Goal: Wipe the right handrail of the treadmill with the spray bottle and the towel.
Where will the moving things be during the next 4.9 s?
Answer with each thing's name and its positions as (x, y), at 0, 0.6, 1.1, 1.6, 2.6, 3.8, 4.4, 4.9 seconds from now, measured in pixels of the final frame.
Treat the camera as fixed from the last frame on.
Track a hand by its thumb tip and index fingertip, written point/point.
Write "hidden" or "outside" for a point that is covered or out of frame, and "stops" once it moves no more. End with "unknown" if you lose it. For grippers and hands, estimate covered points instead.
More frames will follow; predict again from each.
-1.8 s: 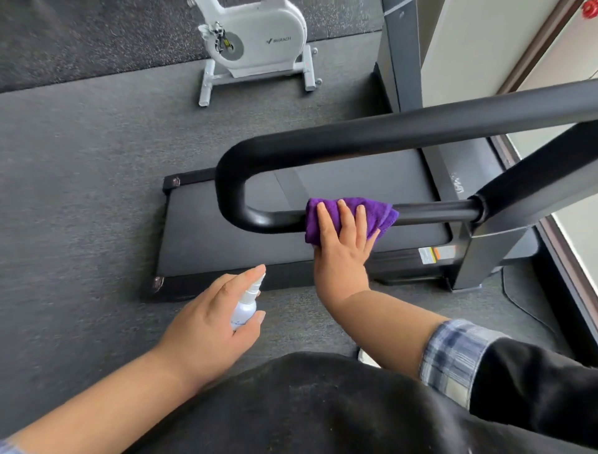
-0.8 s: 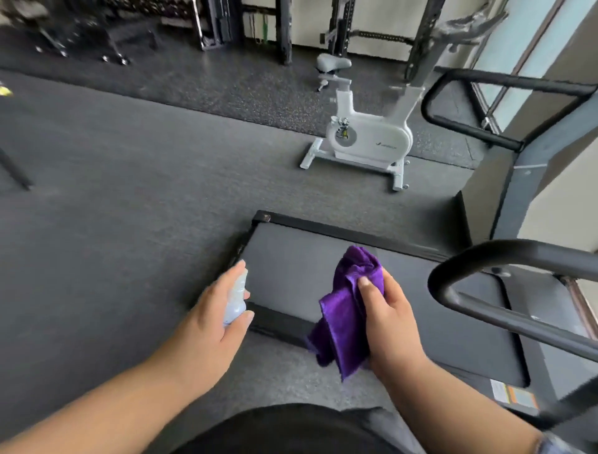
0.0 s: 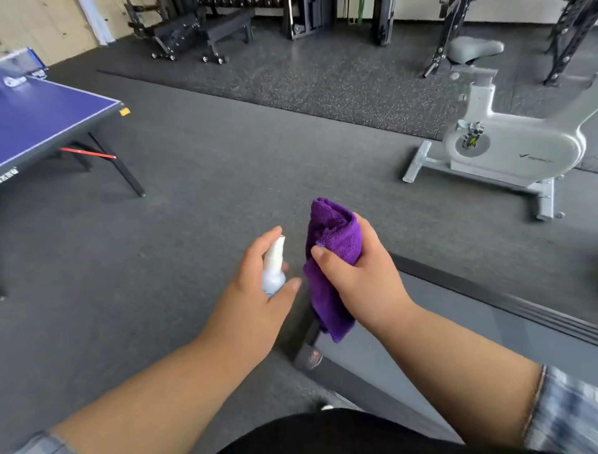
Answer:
small white spray bottle: (273, 269) (204, 135) (254, 92) (360, 57) hidden outside outside outside
purple towel: (332, 262) (268, 146) (306, 110) (405, 71) (575, 76) outside outside outside
left hand: (297, 278)/(288, 234) (216, 150)/(212, 119) (258, 105)/(267, 76) (354, 70)/(373, 46) (548, 64)/(580, 56) outside outside outside
right hand: (315, 249)/(328, 213) (259, 150)/(269, 119) (296, 120)/(312, 96) (394, 79)/(409, 61) (572, 78)/(584, 69) outside outside outside

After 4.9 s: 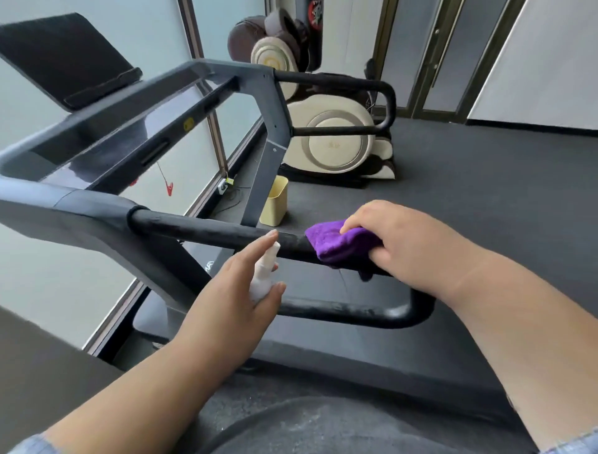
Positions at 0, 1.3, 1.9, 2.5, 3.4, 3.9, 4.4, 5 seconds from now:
small white spray bottle: (263, 276) (330, 248) (329, 275) (276, 270) (261, 294) (177, 295) (125, 288) (103, 290)
purple towel: (341, 243) (368, 247) (356, 248) (337, 257) (300, 258) (204, 241) (161, 231) (148, 230)
left hand: (285, 286)/(282, 239) (337, 264)/(354, 216) (329, 291)/(348, 239) (300, 280)/(282, 231) (280, 288)/(253, 257) (199, 291)/(168, 258) (151, 288)/(123, 252) (128, 292)/(101, 256)
right hand: (373, 249)/(338, 234) (403, 257)/(387, 222) (346, 256)/(342, 212) (331, 269)/(311, 219) (294, 261)/(281, 216) (193, 241)/(199, 203) (151, 232)/(158, 194) (141, 235)/(146, 193)

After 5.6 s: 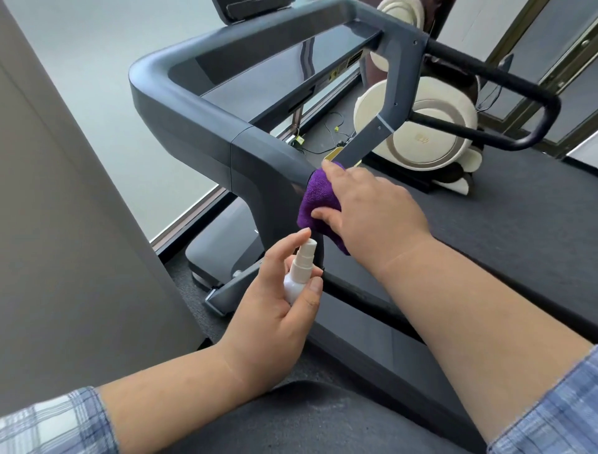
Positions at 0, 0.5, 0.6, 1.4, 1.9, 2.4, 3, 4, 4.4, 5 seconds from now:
small white spray bottle: (299, 273) (295, 275) (302, 278) (322, 293) (401, 314) (509, 362) outside outside outside outside
purple towel: (318, 201) (310, 193) (316, 199) (315, 193) (363, 216) (460, 268) (570, 327) outside (587, 407) outside
left hand: (318, 282)/(318, 236) (312, 283)/(308, 237) (321, 286)/(319, 241) (339, 303)/(340, 256) (421, 326)/(419, 277) (517, 371)/(537, 326) outside outside outside outside
right hand: (314, 205)/(328, 156) (300, 198)/(325, 158) (305, 205)/(327, 163) (303, 211)/(330, 174) (352, 234)/(380, 195) (450, 284)/(473, 250) (555, 352)/(572, 304) (595, 391)/outside outside/(582, 352) outside

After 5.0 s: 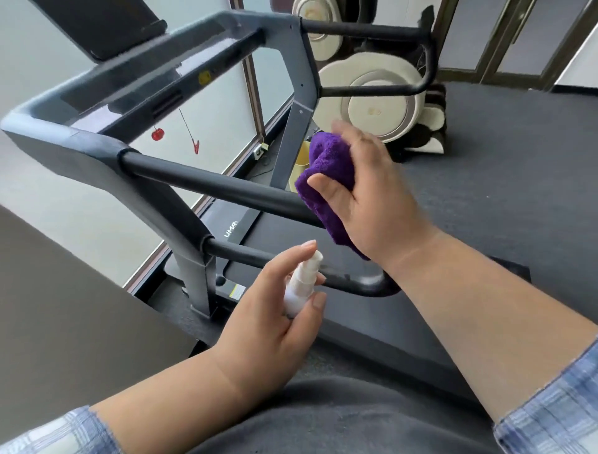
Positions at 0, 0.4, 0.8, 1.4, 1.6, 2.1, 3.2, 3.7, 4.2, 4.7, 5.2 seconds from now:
small white spray bottle: (301, 286) (181, 238) (142, 209) (89, 215) (74, 221) (70, 218) (168, 228) (243, 254) (272, 295) (292, 334) (242, 308)
purple towel: (329, 183) (283, 203) (200, 180) (130, 166) (149, 169) (132, 164) (221, 187) (298, 209) (336, 220) (316, 216) (299, 212)
left hand: (318, 294)/(315, 244) (205, 247)/(187, 201) (161, 218)/(144, 175) (111, 221)/(88, 181) (97, 223)/(75, 185) (94, 224)/(70, 186) (185, 240)/(179, 197) (260, 268)/(257, 222) (295, 307)/(285, 256) (314, 341)/(300, 287) (265, 313)/(247, 266)
right hand: (312, 170)/(336, 126) (256, 220)/(286, 172) (176, 196)/(214, 165) (112, 182)/(139, 134) (131, 186)/(161, 150) (113, 178)/(145, 154) (198, 203)/(220, 162) (282, 229)/(294, 176) (312, 239)/(323, 183) (300, 237)/(312, 188) (274, 227)/(293, 187)

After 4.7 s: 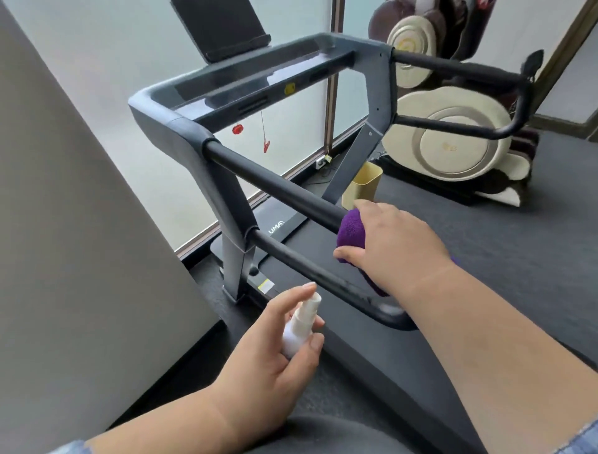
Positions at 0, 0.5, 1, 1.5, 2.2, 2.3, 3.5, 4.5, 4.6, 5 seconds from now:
small white spray bottle: (300, 328) (266, 294) (189, 205) (174, 158) (184, 132) (193, 139) (282, 171) (312, 227) (302, 228) (314, 238)
purple towel: (352, 234) (338, 227) (242, 171) (222, 159) (186, 176) (181, 182) (235, 240) (425, 225) (416, 207) (363, 237)
left hand: (318, 341)/(318, 290) (283, 305)/(279, 259) (203, 215)/(198, 181) (185, 167)/(183, 134) (197, 146)/(197, 113) (201, 151)/(204, 119) (282, 192)/(296, 156) (329, 246)/(329, 180) (322, 243)/(305, 176) (338, 253)/(332, 222)
right hand: (332, 249)/(355, 208) (312, 234)/(339, 203) (222, 177)/(246, 153) (205, 164)/(228, 140) (177, 192)/(190, 154) (171, 195)/(190, 162) (224, 250)/(247, 210) (422, 196)/(455, 156) (400, 178)/(430, 142) (348, 233)/(368, 193)

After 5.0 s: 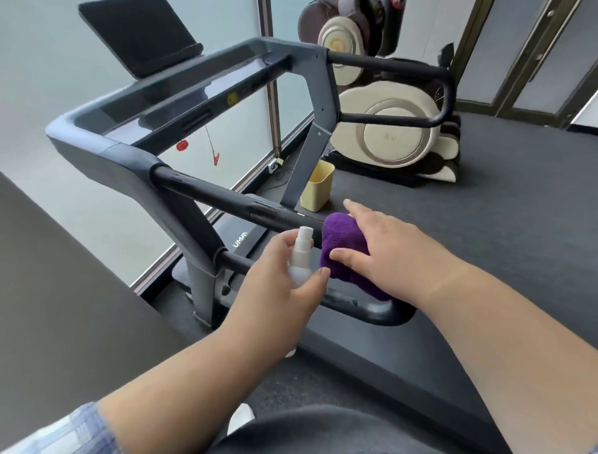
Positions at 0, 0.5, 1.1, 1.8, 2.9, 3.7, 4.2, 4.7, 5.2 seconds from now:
small white spray bottle: (300, 259) (279, 285) (246, 266) (132, 207) (95, 211) (104, 210) (104, 204) (118, 197) (109, 195)
purple towel: (346, 247) (300, 235) (277, 224) (170, 185) (171, 188) (181, 187) (183, 193) (167, 180) (186, 192)
left hand: (328, 270)/(315, 240) (309, 296)/(287, 248) (266, 269)/(255, 229) (153, 210)/(139, 175) (112, 216)/(105, 182) (122, 215)/(113, 179) (124, 209)/(109, 173) (139, 201)/(124, 163) (129, 197)/(113, 161)
right hand: (331, 246)/(341, 202) (287, 242)/(297, 192) (267, 237)/(287, 196) (156, 191)/(175, 155) (152, 171)/(164, 168) (158, 165)/(176, 180) (139, 189)/(175, 180) (129, 169)/(161, 153) (146, 190)/(172, 189)

